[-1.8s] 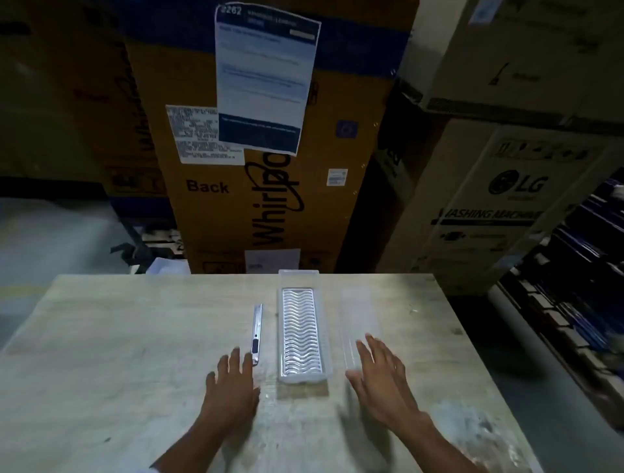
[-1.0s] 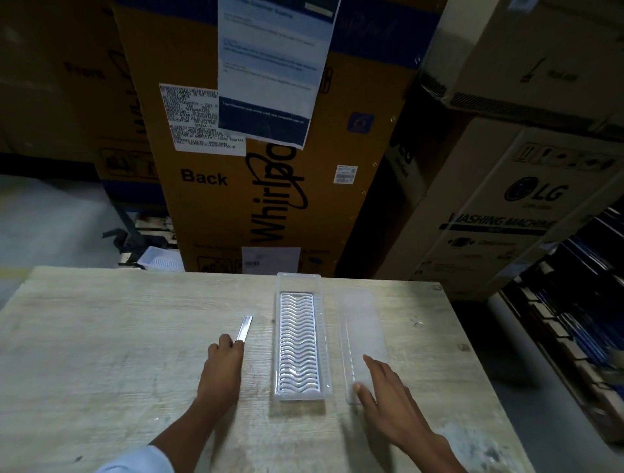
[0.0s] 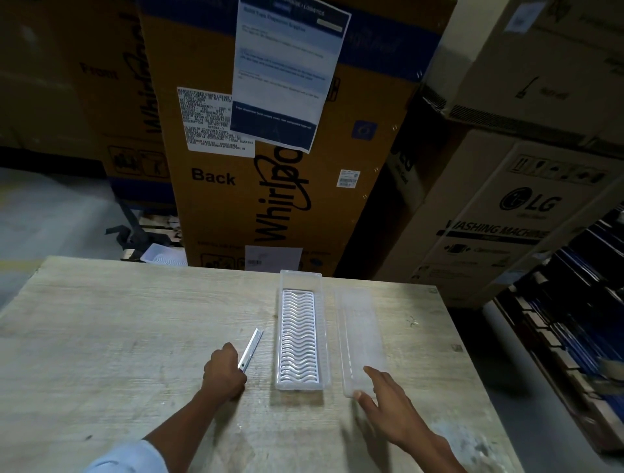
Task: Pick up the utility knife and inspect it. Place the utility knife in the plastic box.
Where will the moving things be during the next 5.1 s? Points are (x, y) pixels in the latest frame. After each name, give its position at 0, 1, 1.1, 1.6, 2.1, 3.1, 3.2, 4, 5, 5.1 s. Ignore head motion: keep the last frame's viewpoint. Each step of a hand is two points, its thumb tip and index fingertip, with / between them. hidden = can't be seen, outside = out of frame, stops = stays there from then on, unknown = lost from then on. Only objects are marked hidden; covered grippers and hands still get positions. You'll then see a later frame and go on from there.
silver utility knife: (249, 353) (252, 356) (250, 356) (270, 294) (345, 247) (437, 116) (446, 100) (494, 66) (504, 60) (497, 63)
left hand: (239, 373)/(234, 362) (239, 378)/(234, 369) (240, 377)/(234, 370) (275, 309)/(272, 305) (348, 267)/(344, 258) (428, 193)/(425, 164) (434, 187)/(429, 158) (445, 188)/(446, 153) (469, 69)/(462, 100) (460, 50)/(471, 82)
right hand: (356, 388)/(364, 363) (360, 358)/(372, 325) (359, 357)/(373, 323) (341, 320)/(344, 299) (342, 252)/(339, 238) (425, 121)/outside (437, 98)/outside outside (443, 114)/(474, 10) (435, 128)/(464, 26)

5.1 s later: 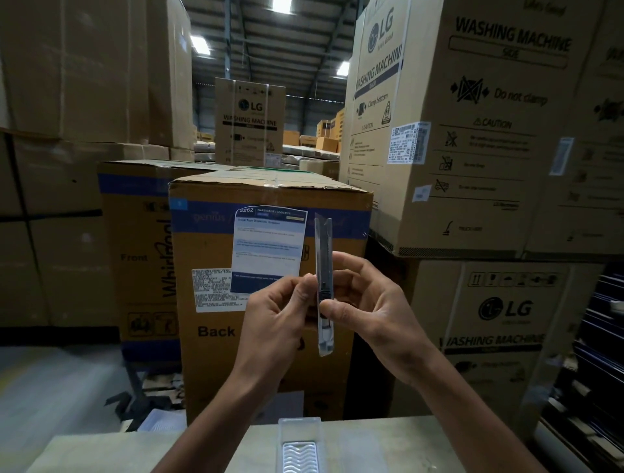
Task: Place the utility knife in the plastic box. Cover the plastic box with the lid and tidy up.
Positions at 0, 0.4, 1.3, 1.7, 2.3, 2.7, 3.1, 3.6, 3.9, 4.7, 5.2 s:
silver utility knife: (325, 286) (320, 291) (318, 343) (311, 455) outside outside outside stops
translucent plastic lid: (365, 454) (365, 454) (365, 454) (365, 454) (365, 454) (365, 454) (365, 454) (316, 424) (262, 385) (245, 389) (245, 394)
left hand: (312, 280)/(330, 284) (318, 290)/(325, 291) (305, 332)/(314, 337) (288, 396)/(262, 353) (246, 407)/(232, 377) (249, 412)/(237, 380) (268, 441)/(253, 395) (274, 456)/(262, 420) outside outside outside
right hand: (321, 306)/(328, 255) (312, 338)/(324, 272) (309, 385)/(316, 357) outside/(302, 460) outside outside outside outside outside/(330, 454) outside outside

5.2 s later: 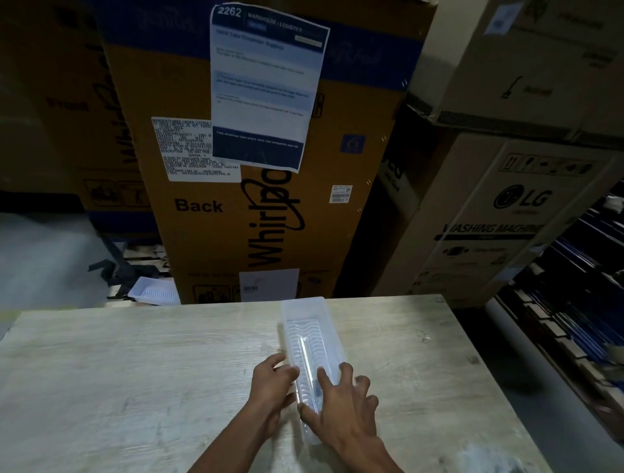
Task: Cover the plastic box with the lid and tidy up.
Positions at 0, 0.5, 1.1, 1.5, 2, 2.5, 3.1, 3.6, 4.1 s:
translucent plastic lid: (318, 361) (313, 358) (312, 358) (313, 358) (312, 349) stops
left hand: (295, 373)/(294, 357) (292, 375)/(288, 346) (292, 401)/(292, 378) (289, 411)/(280, 371) (290, 362)/(292, 342) (295, 338)/(286, 301) (296, 340)/(286, 297) (296, 338)/(293, 316) (300, 376)/(290, 325)
right hand: (299, 405)/(320, 368) (304, 397)/(315, 364) (339, 400)/(341, 363) (349, 407)/(344, 364) (333, 370)/(326, 334) (327, 340)/(320, 314) (327, 347)/(318, 298) (326, 344)/(320, 317) (325, 359)/(321, 319)

